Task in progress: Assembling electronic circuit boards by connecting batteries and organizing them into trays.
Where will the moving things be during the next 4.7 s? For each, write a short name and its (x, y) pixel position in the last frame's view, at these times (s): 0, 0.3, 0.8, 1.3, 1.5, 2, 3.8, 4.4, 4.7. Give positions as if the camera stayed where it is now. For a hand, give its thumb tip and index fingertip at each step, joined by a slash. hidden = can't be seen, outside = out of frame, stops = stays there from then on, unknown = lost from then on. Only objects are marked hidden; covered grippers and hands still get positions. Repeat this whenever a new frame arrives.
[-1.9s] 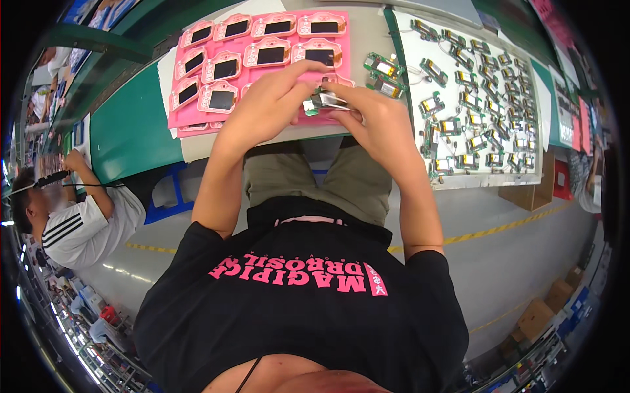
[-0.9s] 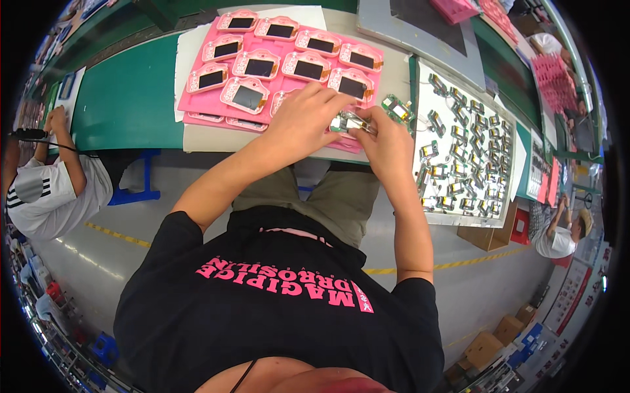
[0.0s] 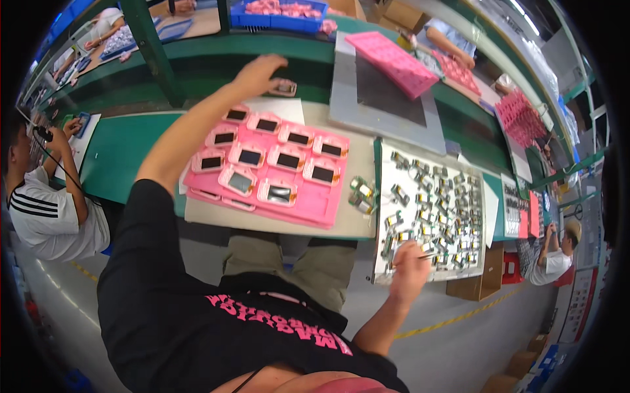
metal tweezers: (423, 256) (536, 305) (510, 376) outside (444, 387) outside hidden hidden hidden
left hand: (280, 76)/(286, 60) (118, 254)/(118, 246) unknown
right hand: (404, 250)/(400, 261) (545, 340)/(537, 323) unknown

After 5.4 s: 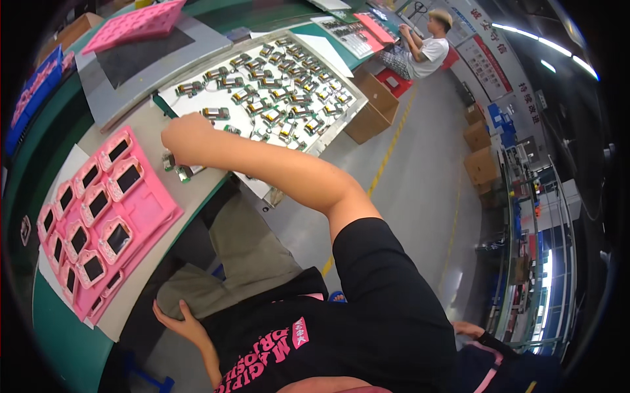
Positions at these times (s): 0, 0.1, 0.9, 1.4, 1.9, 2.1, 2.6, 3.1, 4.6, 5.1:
metal tweezers: hidden hidden (167, 128) (203, 116) (218, 136) (216, 222) (213, 277) (207, 285) (219, 307) (219, 307)
green circuit board with battery: (169, 161) (171, 166) (77, 246) (103, 214) (160, 217) (198, 248) (204, 306) (204, 309) (195, 303) (196, 304)
green circuit board with battery: (187, 172) (187, 172) (176, 151) (194, 159) (187, 158) stops
left hand: (179, 304)/(156, 302) (180, 308)/(157, 305) (181, 290)/(165, 272) (175, 196)/(163, 179) (172, 187)/(157, 161) (207, 261)/(200, 233) (211, 300)/(208, 299) (213, 307)/(207, 308) (193, 305)/(195, 301) (194, 311)/(189, 294)
right hand: (179, 158)/(180, 148) (182, 160)/(183, 150) (162, 147)/(162, 141) (191, 123)/(189, 121) (202, 160)/(198, 151) (206, 239)/(193, 233) (216, 293)/(212, 289) (211, 298)/(204, 296) (219, 301)/(202, 304) (218, 300)/(201, 304)

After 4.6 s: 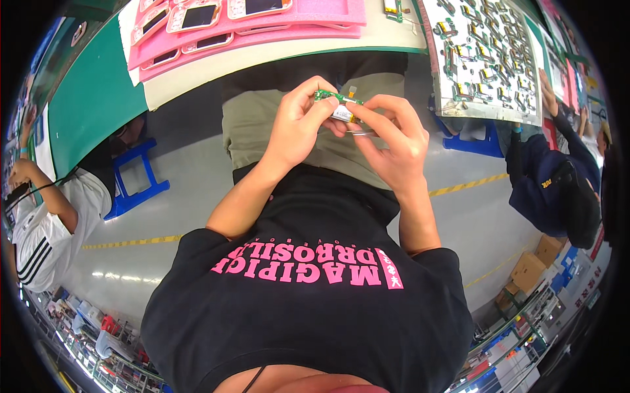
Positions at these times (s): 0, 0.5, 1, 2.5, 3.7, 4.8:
metal tweezers: (362, 133) (361, 133) (357, 133) hidden outside outside
green circuit board with battery: (339, 102) (335, 105) (340, 110) (243, 61) outside outside
left hand: (332, 103)/(338, 101) (326, 110)/(346, 86) (330, 115)/(350, 79) (246, 55)/(251, 55) outside outside
right hand: (363, 128)/(353, 108) (361, 126)/(350, 108) (365, 129)/(349, 109) (274, 21)/(262, 20) outside outside

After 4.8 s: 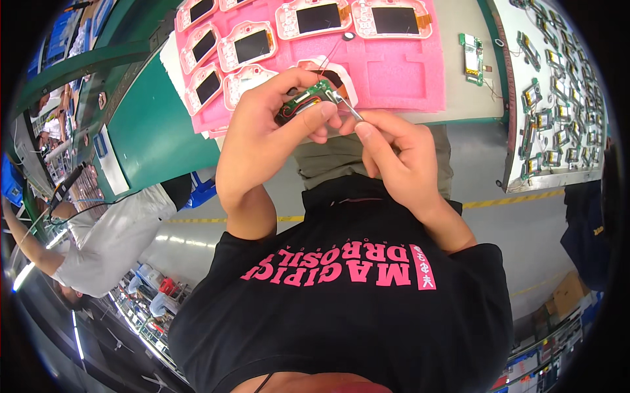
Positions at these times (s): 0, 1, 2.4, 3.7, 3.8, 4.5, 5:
metal tweezers: (354, 114) (354, 114) (383, 90) hidden hidden (496, 192) (335, 244)
green circuit board with battery: (308, 100) (313, 101) (372, 74) outside outside outside hidden
green circuit board with battery: (472, 59) (472, 59) (472, 59) (463, 61) (468, 68) (479, 86) (337, 190)
pink toy casing with screen: (333, 81) (333, 81) (370, 79) outside outside outside hidden
left hand: (330, 113)/(331, 88) (333, 111)/(333, 93) (332, 109)/(350, 57) outside outside (346, 291)/(376, 267) (309, 258)/(327, 244)
right hand: (362, 130)/(346, 130) (360, 135)/(354, 121) (381, 103)/(378, 71) (481, 102)/(505, 96) (482, 106)/(505, 103) (461, 190)/(484, 172) (333, 247)/(313, 233)

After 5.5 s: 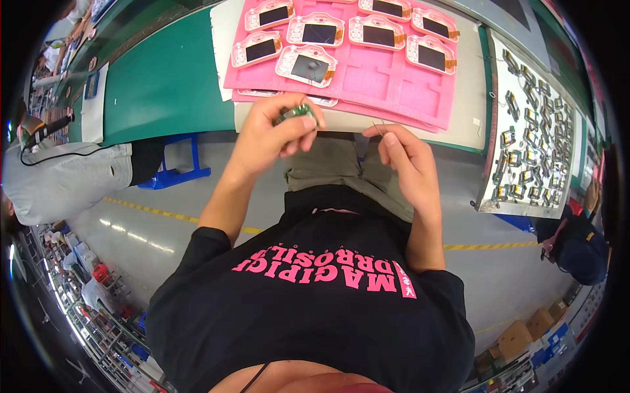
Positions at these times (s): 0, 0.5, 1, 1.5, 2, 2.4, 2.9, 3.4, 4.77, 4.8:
metal tweezers: (380, 130) (380, 108) (377, 113) (369, 108) (367, 83) (360, 89) (360, 88) (358, 91) (384, 82) (384, 82)
green circuit board with battery: (296, 115) (322, 51) (332, 53) (329, 57) (311, 66) (316, 82) (318, 82) (318, 85) (363, 82) (364, 82)
pink toy casing with screen: (307, 67) (307, 67) (307, 67) (307, 67) (307, 67) (307, 67) (307, 67) (307, 67) (359, 85) (359, 85)
left hand: (312, 124)/(319, 122) (339, 62)/(339, 46) (363, 63)/(360, 44) (359, 66)/(359, 45) (345, 68)/(346, 56) (342, 79)/(347, 77) (344, 79)/(349, 77) (348, 81)/(351, 78) (356, 93)/(364, 46) (356, 93)/(364, 46)
right hand: (386, 138)/(369, 134) (379, 121)/(368, 123) (374, 101)/(362, 103) (364, 98)/(354, 103) (368, 97)/(358, 102) (365, 102)/(355, 93) (367, 108)/(362, 92) (365, 111)/(361, 96) (377, 92)/(382, 68) (377, 92)/(382, 68)

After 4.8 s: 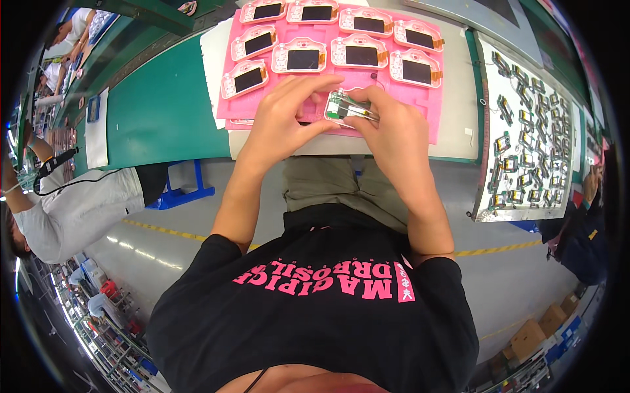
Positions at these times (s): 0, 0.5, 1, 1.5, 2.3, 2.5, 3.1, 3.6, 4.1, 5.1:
metal tweezers: (362, 112) (467, 137) (520, 159) (528, 149) (514, 176) (506, 163) (426, 172) (424, 134) (458, 144) (455, 160)
green circuit board with battery: (348, 107) (327, 85) outside outside outside stops
pink toy casing with screen: (345, 110) (346, 87) outside outside outside stops
green circuit board with battery: (502, 143) (502, 143) (507, 149) (503, 139) (487, 128) (466, 130) (386, 202) (348, 169) (399, 117) (428, 99)
pink toy casing with screen: (415, 70) (415, 70) (415, 70) (415, 70) (415, 70) (415, 70) (415, 70) (405, 104) (407, 114) (407, 114)
left hand: (335, 127)/(339, 80) (346, 96)/(339, 48) outside outside (503, 160)/(500, 149) (485, 160)/(485, 150) (400, 220)/(412, 217) (364, 173)/(370, 170) (428, 125)/(429, 124) (452, 111)/(452, 94)
right hand: (355, 123)/(359, 99) (448, 133)/(458, 108) (512, 156)/(520, 156) (511, 148)/(520, 139) (506, 171)/(508, 161) (491, 166)/(490, 159) (420, 179)/(419, 169) (423, 135)/(421, 123) (460, 153)/(447, 148) (457, 149)/(447, 151)

